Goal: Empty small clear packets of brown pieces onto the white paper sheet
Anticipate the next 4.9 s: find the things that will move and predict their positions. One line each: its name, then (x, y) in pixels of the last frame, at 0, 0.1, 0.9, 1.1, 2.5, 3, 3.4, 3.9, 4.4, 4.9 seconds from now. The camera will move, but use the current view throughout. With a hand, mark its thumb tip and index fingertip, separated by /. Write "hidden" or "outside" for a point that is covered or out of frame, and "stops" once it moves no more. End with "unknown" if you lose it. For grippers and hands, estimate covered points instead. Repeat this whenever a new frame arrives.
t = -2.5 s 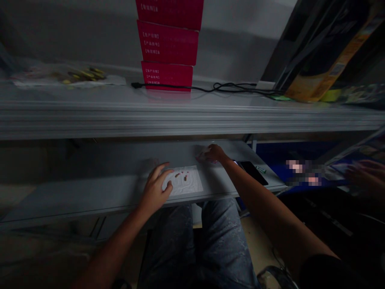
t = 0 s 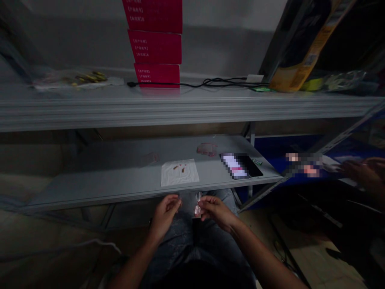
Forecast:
small clear plastic packet: (190, 204) (192, 205) (188, 218) (187, 213) (192, 217) (192, 220) (191, 220) (191, 218) (188, 215) (190, 212)
left hand: (181, 201)/(179, 198) (181, 203)/(179, 198) (193, 213)/(190, 223) (189, 213)/(190, 219) (193, 216)/(193, 226) (192, 220)/(193, 230) (190, 220)/(189, 227) (196, 237)/(196, 204) (193, 224)/(194, 208) (189, 215)/(193, 206)
right hand: (199, 203)/(197, 206) (199, 204)/(198, 207) (188, 221)/(187, 224) (189, 219)/(189, 221) (191, 217)/(191, 223) (192, 221)/(191, 226) (193, 222)/(194, 225) (196, 219)/(197, 225) (196, 214)/(197, 220) (194, 216)/(192, 219)

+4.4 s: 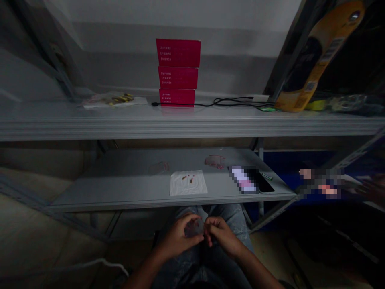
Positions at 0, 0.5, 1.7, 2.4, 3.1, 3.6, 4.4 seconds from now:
small clear plastic packet: (196, 227) (200, 224) (181, 179) (184, 173) (182, 168) (160, 154) hidden
left hand: (201, 237)/(202, 220) (198, 227)/(201, 218) (181, 186)/(179, 179) (178, 180)/(182, 176) (179, 170)/(181, 166) (160, 153)/(163, 151) (170, 174)/(166, 165)
right hand: (204, 227)/(206, 234) (203, 228)/(201, 231) (184, 187)/(185, 171) (181, 189)/(184, 173) (181, 188)/(184, 174) (182, 188)/(183, 175) (209, 156)/(210, 153)

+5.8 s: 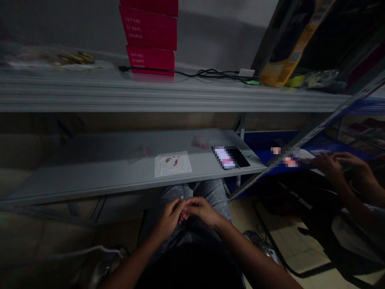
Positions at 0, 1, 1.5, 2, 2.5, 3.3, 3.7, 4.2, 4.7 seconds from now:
small clear plastic packet: (184, 206) (183, 204) (184, 200) (184, 207) (187, 204) (158, 162) (164, 161) (161, 158) (145, 146)
left hand: (185, 202)/(185, 211) (189, 217)/(186, 191) (185, 206)/(186, 194) (184, 207)/(190, 203) (185, 202)/(189, 202) (161, 164)/(161, 162) (165, 165)/(163, 160) (163, 162)/(162, 159) (146, 139)/(153, 146)
right hand: (184, 208)/(182, 212) (188, 203)/(190, 206) (189, 202)/(187, 200) (185, 217)/(179, 214) (186, 208)/(189, 218) (183, 159)/(183, 156) (166, 169)/(168, 154) stops

